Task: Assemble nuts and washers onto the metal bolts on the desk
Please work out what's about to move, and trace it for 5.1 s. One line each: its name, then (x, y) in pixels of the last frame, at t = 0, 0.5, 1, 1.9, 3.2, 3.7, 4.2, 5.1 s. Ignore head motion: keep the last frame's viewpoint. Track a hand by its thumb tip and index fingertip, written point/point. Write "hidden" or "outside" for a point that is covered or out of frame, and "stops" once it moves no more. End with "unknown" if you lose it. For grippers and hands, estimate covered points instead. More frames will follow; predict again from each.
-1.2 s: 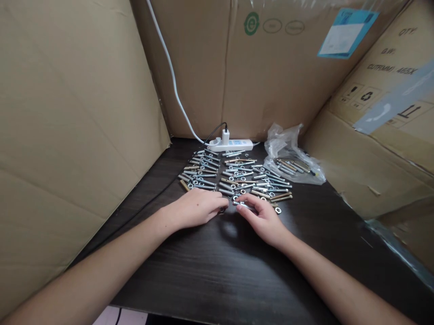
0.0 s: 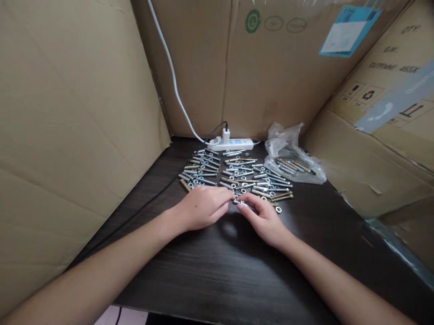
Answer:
silver bolt: (244, 204) (244, 207) (245, 206) (258, 192) (255, 196) stops
silver hex nut: hidden hidden hidden (239, 187) (245, 193) stops
left hand: (229, 204)/(232, 205) (233, 208)/(236, 204) (226, 207)/(226, 202) (242, 193)/(244, 187) (243, 198)/(246, 194) (243, 193)/(240, 199) (242, 199)/(245, 194) (243, 193)/(241, 198)
right hand: (238, 206)/(235, 206) (237, 208)/(233, 208) (238, 208)/(235, 206) (251, 194)/(249, 191) (248, 199)/(245, 196) stops

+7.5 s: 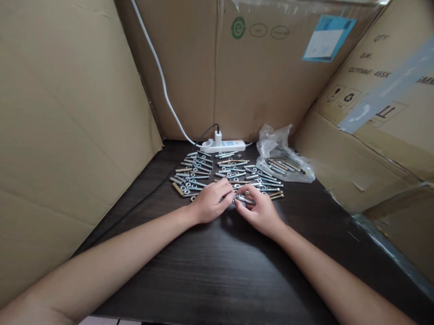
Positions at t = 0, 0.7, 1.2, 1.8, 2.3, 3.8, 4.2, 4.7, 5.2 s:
silver hex nut: (235, 196) (236, 196) (235, 196) (237, 196) (237, 196) (238, 195) (239, 197) (240, 197) (240, 206)
left hand: (234, 194)/(233, 200) (235, 196)/(234, 199) (232, 196)/(234, 197) (234, 195)/(235, 199) (235, 195)/(234, 199) (234, 201)/(239, 195) (235, 198)/(235, 200) (236, 203)/(240, 196) (235, 209)/(238, 206)
right hand: (237, 203)/(238, 198) (236, 202)/(240, 199) (237, 202)/(240, 199) (237, 202)/(240, 200) (238, 201)/(241, 200) (239, 201)/(243, 200) (238, 202)/(241, 201) (240, 202)/(245, 201) (243, 204)/(245, 208)

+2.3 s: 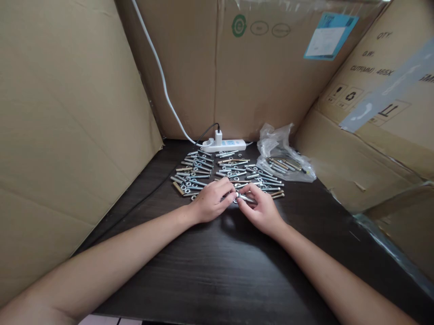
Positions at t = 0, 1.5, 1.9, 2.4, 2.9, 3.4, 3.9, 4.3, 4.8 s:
silver bolt: (246, 199) (247, 198) (247, 199) (248, 199) (244, 204) (242, 188) (294, 163) (294, 164) hidden
silver hex nut: (237, 195) (239, 194) (239, 196) (240, 196) (241, 205) (235, 187) hidden hidden hidden
left hand: (236, 194)/(234, 198) (235, 200)/(240, 194) (236, 197)/(236, 199) (236, 203)/(241, 195) (236, 209)/(239, 205) (227, 196)/(230, 188) (196, 183)/(200, 184) (196, 184)/(200, 186) (192, 190)/(195, 192)
right hand: (239, 201)/(241, 199) (240, 200)/(243, 199) (239, 201)/(242, 200) (240, 201)/(245, 200) (244, 203)/(245, 207) (246, 194)/(239, 190) (291, 164)/(290, 162) (293, 166)/(291, 163) (287, 163)/(282, 160)

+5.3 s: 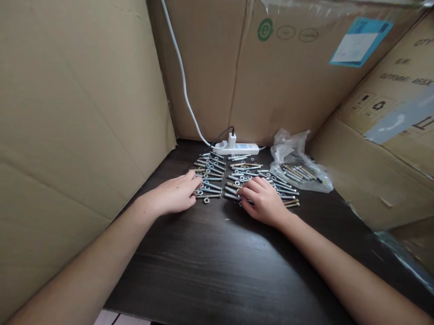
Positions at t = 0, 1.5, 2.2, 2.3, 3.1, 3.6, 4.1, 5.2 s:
brass-colored bolt: hidden hidden (213, 182) (214, 182) (216, 181) (220, 186) (223, 192) (216, 185)
brass-colored bolt: (276, 212) (276, 212) (276, 212) (276, 212) (276, 212) (276, 212) (276, 212) (242, 216)
left hand: (191, 196)/(196, 193) (199, 191)/(198, 192) (212, 184)/(214, 182) (213, 186)/(214, 182) (215, 180)/(215, 178) (215, 180)/(220, 183) (220, 188)/(216, 186) (211, 180)/(212, 181)
right hand: (242, 197)/(238, 196) (222, 196)/(222, 195) (233, 190)/(231, 188) (233, 191)/(230, 188) (228, 194)/(226, 191) (229, 195)/(227, 192) (225, 199)/(222, 191) (252, 215)/(246, 214)

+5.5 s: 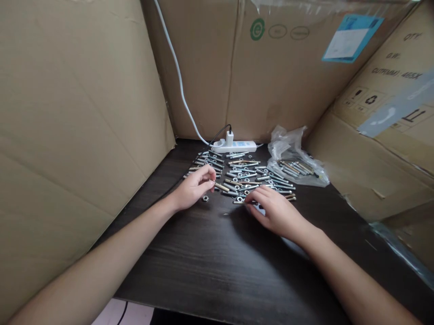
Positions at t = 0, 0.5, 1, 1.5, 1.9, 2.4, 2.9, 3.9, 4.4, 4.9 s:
brass-colored bolt: (221, 187) (230, 190) hidden hidden hidden hidden hidden hidden hidden hidden
brass-colored bolt: (250, 206) (251, 203) (242, 207) (246, 200) (245, 201) (247, 188) (253, 196) (258, 199) (257, 199) (260, 200)
silver hex nut: (205, 199) (205, 199) (205, 199) (205, 199) (206, 201) (242, 179) (246, 188) (248, 194) stops
left hand: (215, 183)/(214, 182) (225, 188)/(222, 187) (234, 207)/(236, 204) (211, 204)/(211, 200) (207, 205)/(206, 203) (242, 182)/(236, 180) (245, 192)/(242, 189) (245, 202)/(246, 196) (247, 200)/(243, 202) (247, 194)/(241, 206)
right hand: (251, 206)/(248, 206) (251, 204)/(247, 202) (244, 212)/(237, 204) (246, 204)/(242, 201) (246, 206)/(242, 202) (248, 198)/(242, 190) (252, 201)/(245, 196) (255, 197)/(257, 206) (255, 196)/(259, 207) (256, 196)/(261, 206)

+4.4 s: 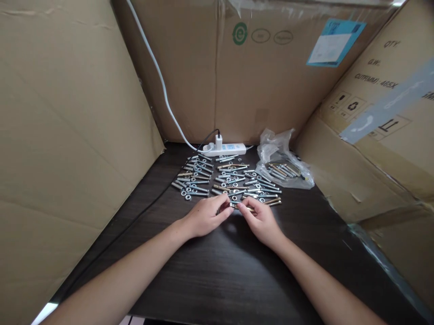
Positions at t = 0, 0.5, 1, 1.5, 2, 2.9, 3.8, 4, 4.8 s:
brass-colored bolt: (241, 208) (244, 209) (240, 208) (241, 206) (241, 209) (240, 208) (247, 213) stops
silver hex nut: (231, 205) (232, 206) (230, 205) (232, 204) (232, 208) (232, 206) (234, 207) (235, 211) (238, 214)
left hand: (232, 210)/(228, 211) (231, 204)/(227, 215) (229, 210)/(233, 203) (230, 211)/(233, 206) (232, 207)/(229, 214) (229, 212)/(234, 202) (232, 210)/(231, 212) (233, 214)/(232, 215) (236, 222)/(238, 213)
right hand: (239, 205)/(244, 215) (240, 206)/(245, 215) (242, 204)/(244, 215) (242, 203)/(247, 214) (242, 205)/(247, 216) (242, 204)/(247, 215) (248, 207)/(248, 214) (251, 202)/(257, 220) (255, 199)/(264, 222)

